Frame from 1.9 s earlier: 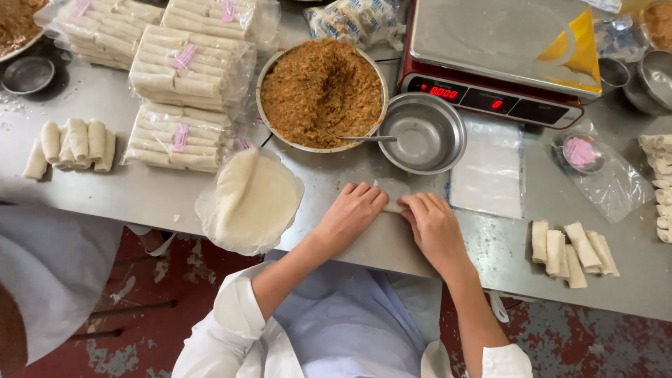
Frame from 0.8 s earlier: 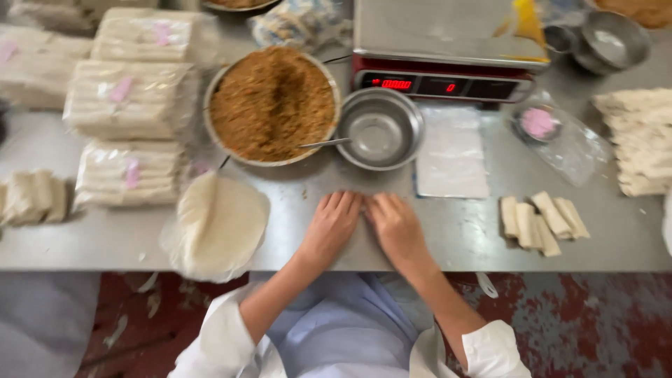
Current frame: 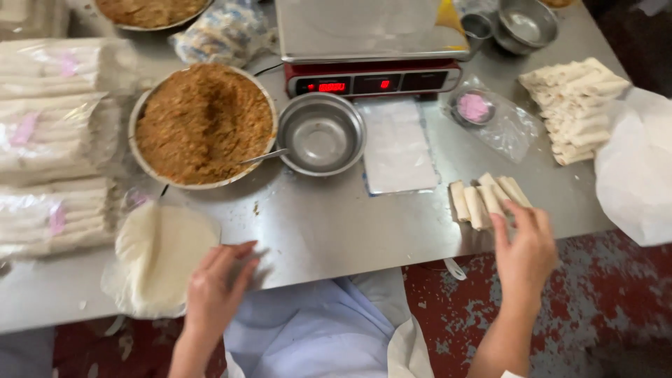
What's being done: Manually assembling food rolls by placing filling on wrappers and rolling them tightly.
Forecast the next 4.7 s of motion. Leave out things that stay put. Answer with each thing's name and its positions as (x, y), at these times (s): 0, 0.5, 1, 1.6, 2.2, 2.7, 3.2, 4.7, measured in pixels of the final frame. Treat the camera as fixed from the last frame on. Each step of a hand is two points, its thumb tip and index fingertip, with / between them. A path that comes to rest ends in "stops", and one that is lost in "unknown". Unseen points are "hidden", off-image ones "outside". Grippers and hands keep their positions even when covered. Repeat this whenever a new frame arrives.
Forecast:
spring roll wrapper: (164, 258) (179, 248) (165, 245) (303, 272) (319, 243) (312, 236) (315, 250) (323, 227)
left hand: (252, 258)/(253, 243) (151, 232)/(125, 218) (118, 227)/(114, 225) (292, 245)/(290, 213) (329, 247)/(307, 218) (309, 237)/(299, 215) (288, 243)/(302, 225) (314, 251)/(308, 235)
right hand: (497, 214)/(509, 203) (374, 220)/(367, 218) (362, 219)/(355, 217) (312, 250)/(313, 224) (329, 219)/(325, 195) (323, 228)/(297, 210) (319, 256)/(325, 247) (326, 194)/(322, 172)

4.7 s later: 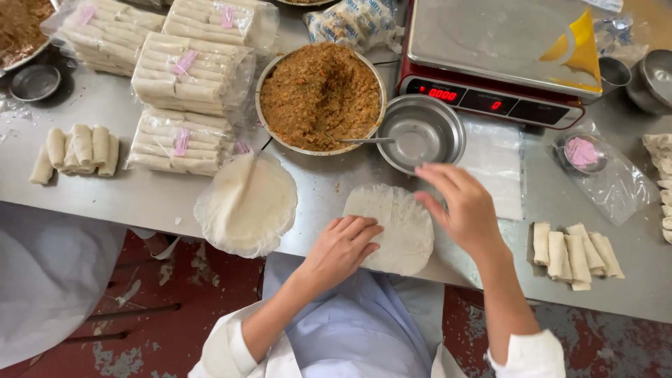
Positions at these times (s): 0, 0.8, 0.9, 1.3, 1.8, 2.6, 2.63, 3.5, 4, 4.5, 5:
metal fork: (366, 140) (366, 140) (366, 140) (366, 140) (357, 142) (348, 113) (347, 115) (363, 122) (412, 243) (429, 242) (436, 248)
left hand: (382, 247)/(380, 230) (387, 238)/(395, 219) (387, 238)/(395, 219) (374, 236)/(380, 210) (341, 212)/(347, 208) (343, 221)/(348, 216) (343, 221)/(347, 216) (344, 221)/(348, 215) (365, 271)/(365, 259) (375, 265)/(372, 262) (366, 262)/(363, 261)
right hand: (413, 197)/(414, 176) (390, 222)/(384, 192) (390, 219)/(385, 188) (420, 226)/(414, 206) (367, 146)/(365, 134) (364, 107)/(364, 113) (363, 111)/(364, 114) (374, 126)/(377, 123) (435, 246)/(427, 240) (460, 251)/(449, 239) (465, 256)/(454, 245)

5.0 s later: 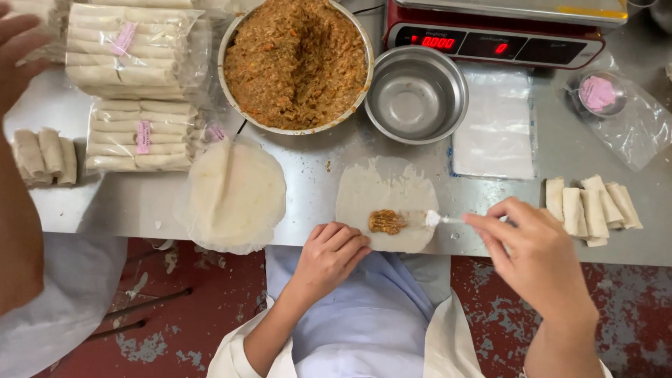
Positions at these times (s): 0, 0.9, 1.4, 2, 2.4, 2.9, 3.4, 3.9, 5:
spring roll wrapper: (386, 205) (387, 205) (383, 198) (388, 196) (387, 194) (387, 194) (387, 195) (390, 189) (387, 189)
metal fork: (443, 219) (354, 117) stops
left hand: (369, 243)/(366, 243) (355, 245)/(353, 242) (387, 237)/(384, 229) (379, 225)/(377, 220) (370, 213)/(373, 211) (363, 225)/(370, 205) (354, 208)/(354, 208) (388, 215)/(386, 212) (383, 193)/(379, 189)
right hand: (477, 228)/(464, 218) (398, 252)/(397, 248) (398, 204)/(403, 207) (395, 227)/(391, 213) (400, 217)/(399, 210) (395, 235)/(409, 202) (423, 213)/(415, 205) (402, 209)/(406, 200) (389, 200)/(390, 192)

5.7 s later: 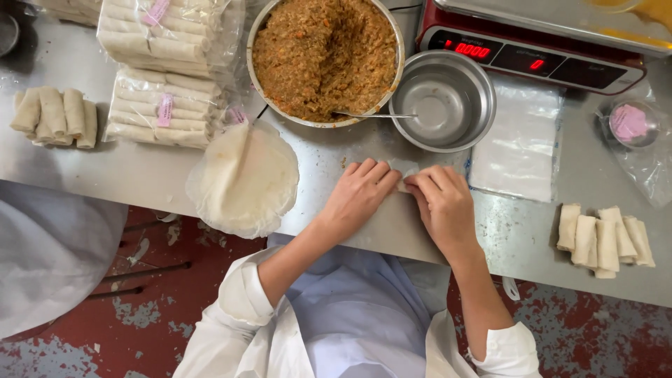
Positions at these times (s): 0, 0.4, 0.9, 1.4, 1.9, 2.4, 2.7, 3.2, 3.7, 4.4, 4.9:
spring roll wrapper: (403, 183) (404, 174) (405, 182) (408, 244) (605, 243) hidden hidden hidden hidden (604, 250) (604, 250)
spring roll wrapper: (246, 177) (246, 177) (246, 177) (246, 177) (246, 177) (246, 177) (256, 182) (254, 178) (303, 219) (393, 216) (390, 216)
left hand: (392, 188)/(391, 181) (389, 166)/(387, 168) (392, 184)/(389, 177) (401, 254)/(413, 234) (407, 278)/(419, 257) (244, 163)/(223, 139) (245, 153)/(224, 143) (241, 142)/(228, 125) (298, 218)/(308, 217) (361, 203)/(362, 177) (362, 209)/(361, 188)
right hand: (407, 185)/(407, 182) (418, 174)/(413, 171) (413, 192)/(413, 179) (415, 250)/(417, 243) (587, 249)/(607, 246) (514, 236)/(511, 233) (416, 221)/(411, 216) (412, 223)/(406, 218) (340, 257)/(347, 218) (423, 183)/(423, 159) (387, 177)/(390, 152)

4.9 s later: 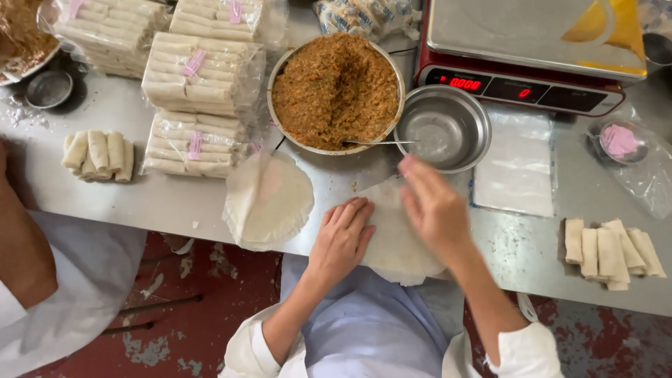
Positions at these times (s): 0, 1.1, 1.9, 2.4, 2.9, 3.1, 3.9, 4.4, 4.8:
metal fork: (380, 142) (380, 142) (380, 142) (367, 85) (364, 95) (371, 101) (431, 233) (461, 238) (465, 199)
left hand: (373, 226)/(371, 206) (375, 230)/(368, 204) (371, 221)/(366, 198) (367, 221)/(364, 199) (367, 220)/(365, 201) (368, 221)/(365, 202) (377, 275)/(373, 254) (388, 275)/(389, 270) (382, 265)/(379, 261)
right hand: (394, 194)/(396, 171) (410, 168)/(421, 153) (420, 161)/(419, 134) (388, 76)/(394, 88) (382, 94)/(391, 92) (383, 102)/(389, 99) (460, 241)/(450, 230) (488, 247)/(482, 238) (479, 198)/(461, 190)

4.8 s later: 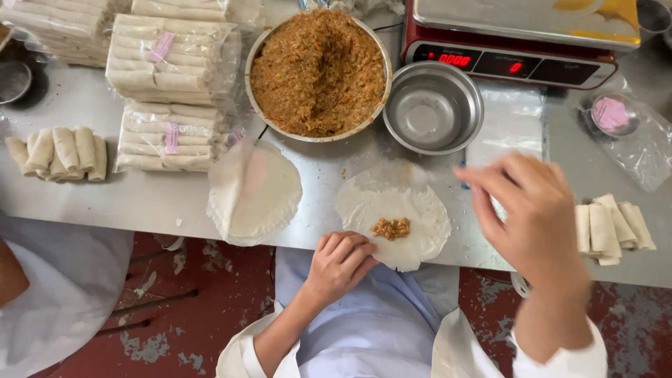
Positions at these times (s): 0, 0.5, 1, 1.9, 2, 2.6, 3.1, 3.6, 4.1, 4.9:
spring roll wrapper: (394, 217) (383, 199) (390, 203) (389, 203) (391, 204) (391, 208) (395, 197) (395, 200) (393, 195) (396, 189)
metal fork: (458, 183) (363, 126) stops
left hand: (375, 254)/(372, 250) (375, 211)/(369, 213) (389, 225)/(384, 217) (385, 233)/(384, 228) (381, 240)/(383, 222) (359, 236)/(364, 216) (387, 227)/(392, 225) (396, 233)/(394, 223) (391, 219)/(387, 216) (390, 199)/(386, 199)
right hand: (472, 181)/(453, 174) (389, 183)/(381, 171) (395, 227)/(396, 221) (399, 236)/(397, 219) (404, 243)/(407, 218) (426, 240)/(421, 219) (409, 228)/(401, 222) (402, 228)/(403, 227) (404, 216)/(400, 215) (405, 201)/(403, 199)

